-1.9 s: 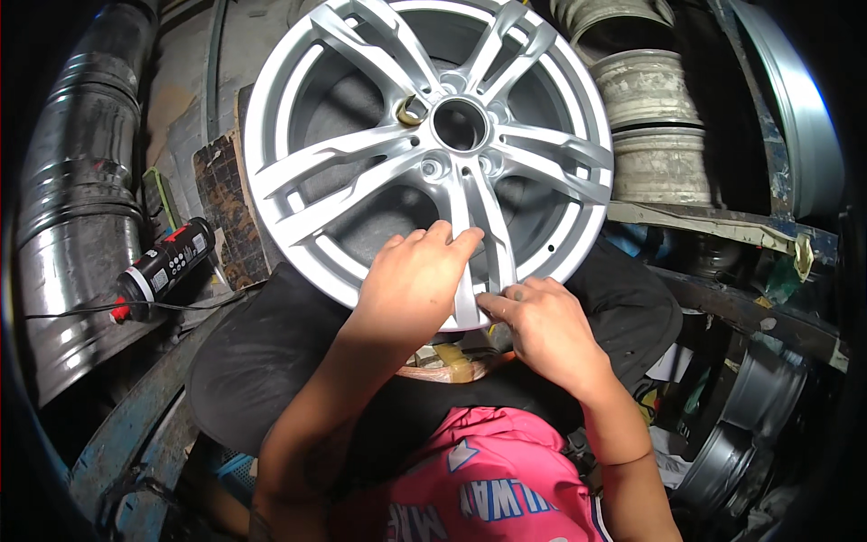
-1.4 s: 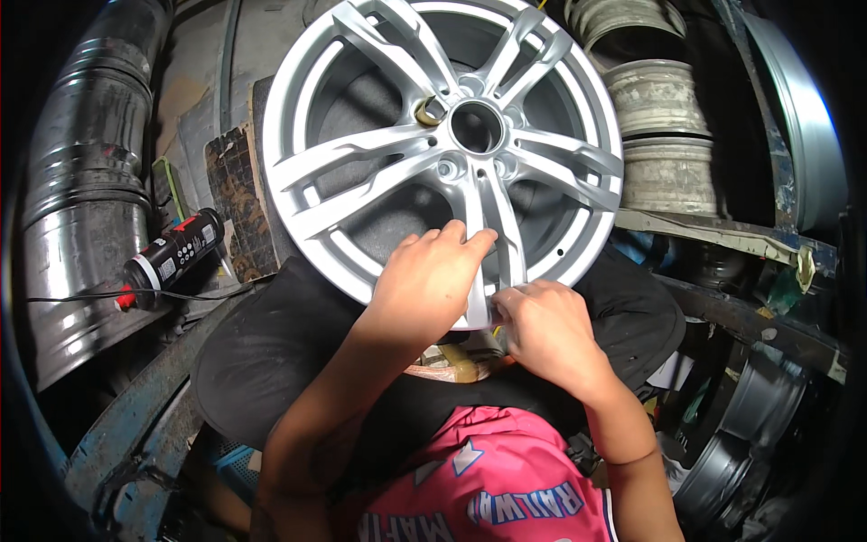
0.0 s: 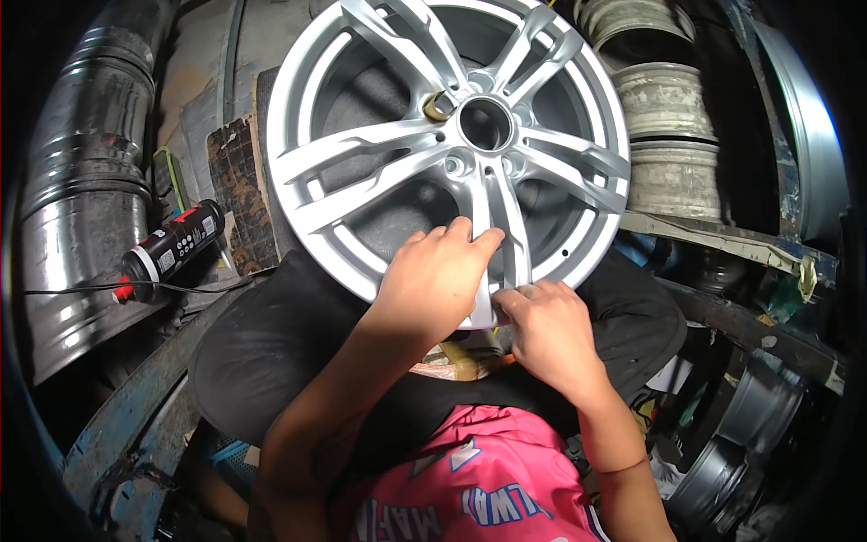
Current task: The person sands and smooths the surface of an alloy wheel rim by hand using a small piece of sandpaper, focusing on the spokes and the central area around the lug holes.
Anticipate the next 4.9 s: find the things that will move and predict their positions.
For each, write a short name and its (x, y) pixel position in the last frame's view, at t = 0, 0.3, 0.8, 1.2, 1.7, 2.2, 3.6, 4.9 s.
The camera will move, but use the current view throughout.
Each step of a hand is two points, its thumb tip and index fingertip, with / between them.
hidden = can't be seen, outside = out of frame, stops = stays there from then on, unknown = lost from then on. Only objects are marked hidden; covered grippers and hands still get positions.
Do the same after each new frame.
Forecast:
right hand: (516, 321)/(505, 304) (519, 325)/(509, 307) (519, 327)/(505, 306) (520, 326)/(501, 304) (518, 327)/(502, 306) (544, 328)/(523, 304) (515, 334)/(507, 308) (515, 324)/(501, 305)

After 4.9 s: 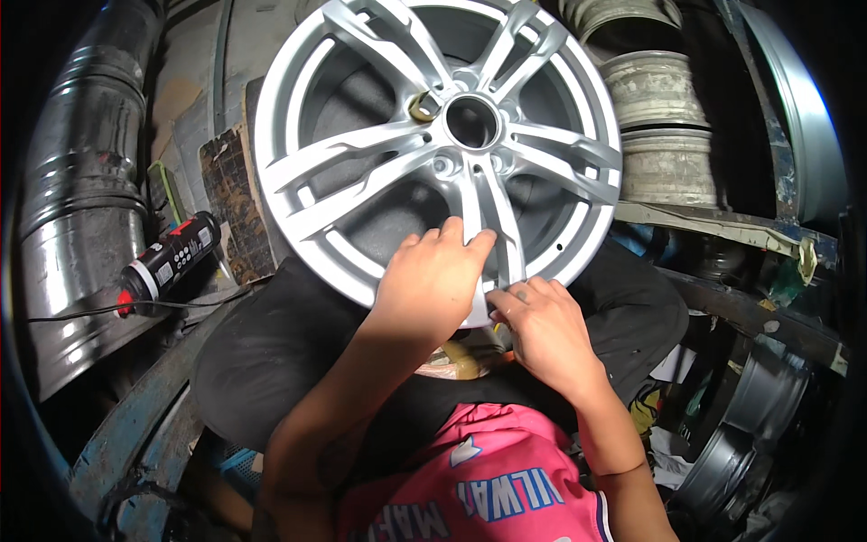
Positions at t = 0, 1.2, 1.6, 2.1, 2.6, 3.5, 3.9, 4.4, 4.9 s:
small gray sandpaper piece with yellow backing: (493, 306) (504, 303) (496, 307) (495, 303) (496, 302) (538, 196) (516, 208) (495, 210) (508, 204)
left hand: (454, 269)/(482, 237) (465, 263)/(485, 238) (466, 264)/(484, 240) (462, 264)/(485, 238) (462, 289)/(477, 261) (476, 330)/(488, 306) (483, 278)/(490, 263) (470, 217)/(464, 195) (473, 219)/(469, 201)
right hand: (513, 321)/(498, 302) (516, 326)/(505, 300) (513, 323)/(503, 304) (501, 316)/(500, 302) (511, 321)/(504, 307) (546, 208)/(533, 184) (528, 213)/(518, 168) (498, 218)/(530, 209) (506, 224)/(526, 223)

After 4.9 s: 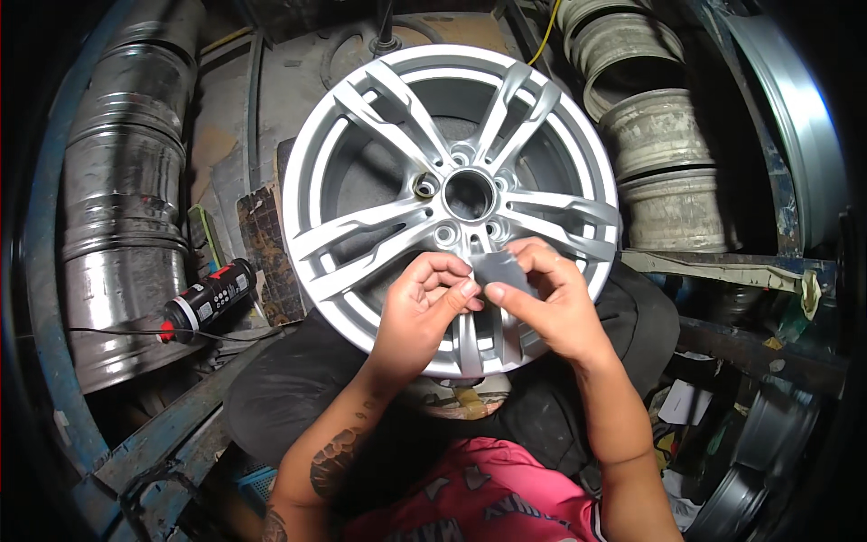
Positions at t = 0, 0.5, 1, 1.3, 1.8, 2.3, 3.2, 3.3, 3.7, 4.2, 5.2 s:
small gray sandpaper piece with yellow backing: (497, 272) (524, 260) (497, 240) (481, 228) (454, 209) (454, 211) (465, 197) (451, 221) (443, 242) (442, 259) (446, 266)
left hand: (467, 285)/(464, 269) (420, 227)/(423, 189) (406, 217)/(411, 192) (408, 222)/(416, 196) (409, 229)/(423, 195) (407, 233)/(425, 194) (417, 220)/(418, 184) (416, 222)/(425, 191) (417, 230)/(414, 215) (417, 232)/(416, 218) (423, 248)/(419, 236)
right hand: (492, 291)/(512, 289) (532, 273)/(547, 246) (444, 188)/(445, 179) (432, 194)/(435, 189) (434, 186)/(438, 188) (436, 194)/(438, 192) (473, 160)/(470, 168) (459, 183)/(453, 186) (454, 223)/(442, 208) (441, 231)/(437, 219) (448, 245)/(438, 231)

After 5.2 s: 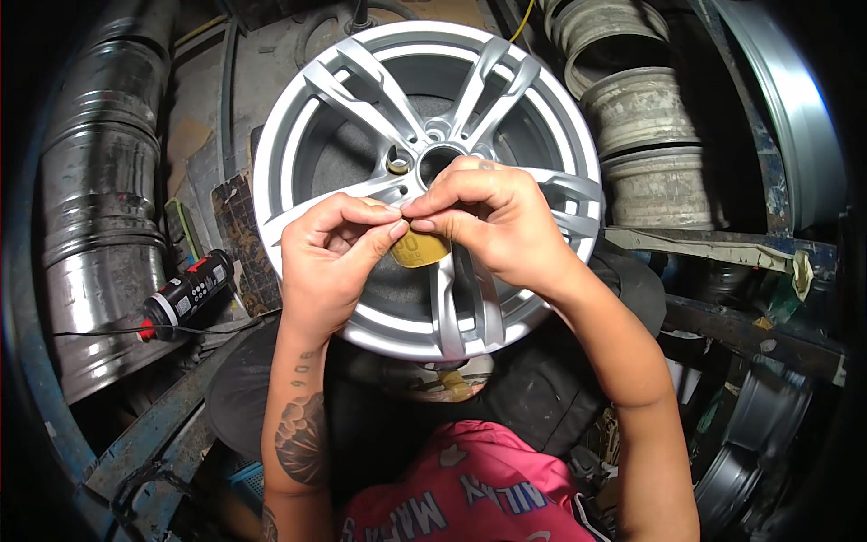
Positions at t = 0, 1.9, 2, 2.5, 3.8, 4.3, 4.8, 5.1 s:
small gray sandpaper piece with yellow backing: (420, 245) (394, 209) (402, 218) (420, 225) (414, 238) (390, 214) (406, 226) (426, 240)
left hand: (395, 227)/(391, 216) (375, 218)/(349, 160) (371, 221)/(345, 168) (385, 220)/(384, 190) (429, 271)/(392, 197) (416, 250)/(377, 199) (399, 221)/(390, 212) (414, 234)/(414, 227)
right hand: (421, 223)/(410, 209) (412, 227)/(401, 204) (406, 235)/(395, 209) (413, 238)/(412, 213) (411, 206)/(402, 215) (411, 225)/(410, 217) (421, 232)/(411, 219) (437, 259)/(433, 239)

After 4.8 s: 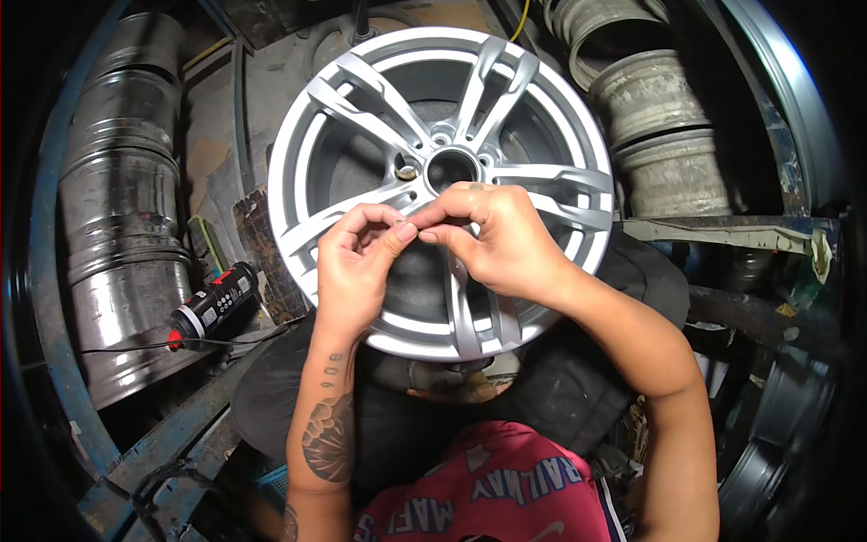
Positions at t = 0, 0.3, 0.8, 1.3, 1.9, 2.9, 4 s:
small gray sandpaper piece with yellow backing: (415, 230) (435, 242) (495, 305) (499, 336) stops
left hand: (409, 226)/(400, 218) (424, 237)/(424, 231) (490, 294)/(494, 288) (473, 274)/(464, 253) (454, 302)/(457, 251) (457, 314)/(450, 251) (447, 306)/(454, 250)
right hand: (429, 235)/(418, 223) (446, 260)/(441, 241) (506, 313)/(504, 296) (513, 348)/(509, 335) (514, 354)/(519, 348) (514, 358)/(513, 344) (512, 358)/(510, 342)

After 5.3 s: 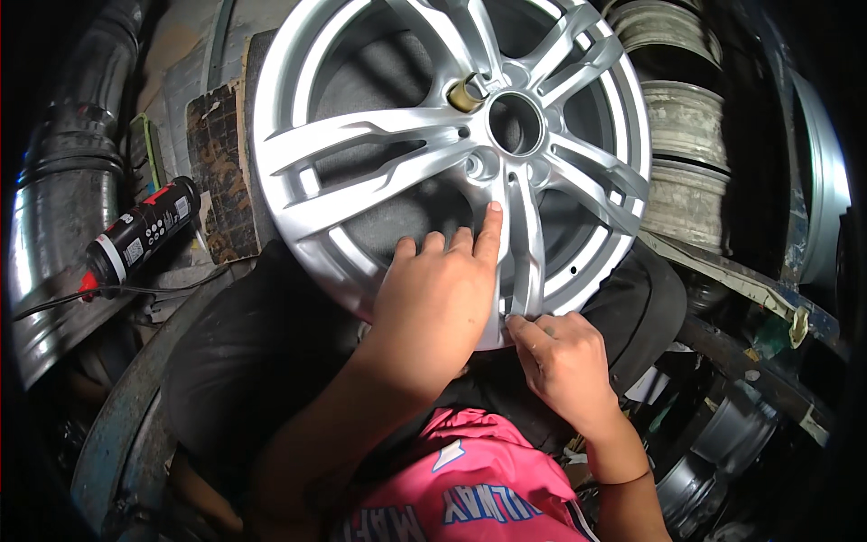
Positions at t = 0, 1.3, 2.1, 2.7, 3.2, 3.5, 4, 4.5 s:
small gray sandpaper piece with yellow backing: (507, 322) (511, 321) (501, 321) (510, 320) (510, 321) (533, 320) (501, 328) (502, 321)
right hand: (520, 347)/(515, 326) (519, 341)/(517, 326) (508, 340)/(508, 327) (520, 340)/(521, 328) (515, 339)/(515, 327) (534, 336)/(536, 324) (514, 341)/(513, 326) (508, 335)/(509, 327)

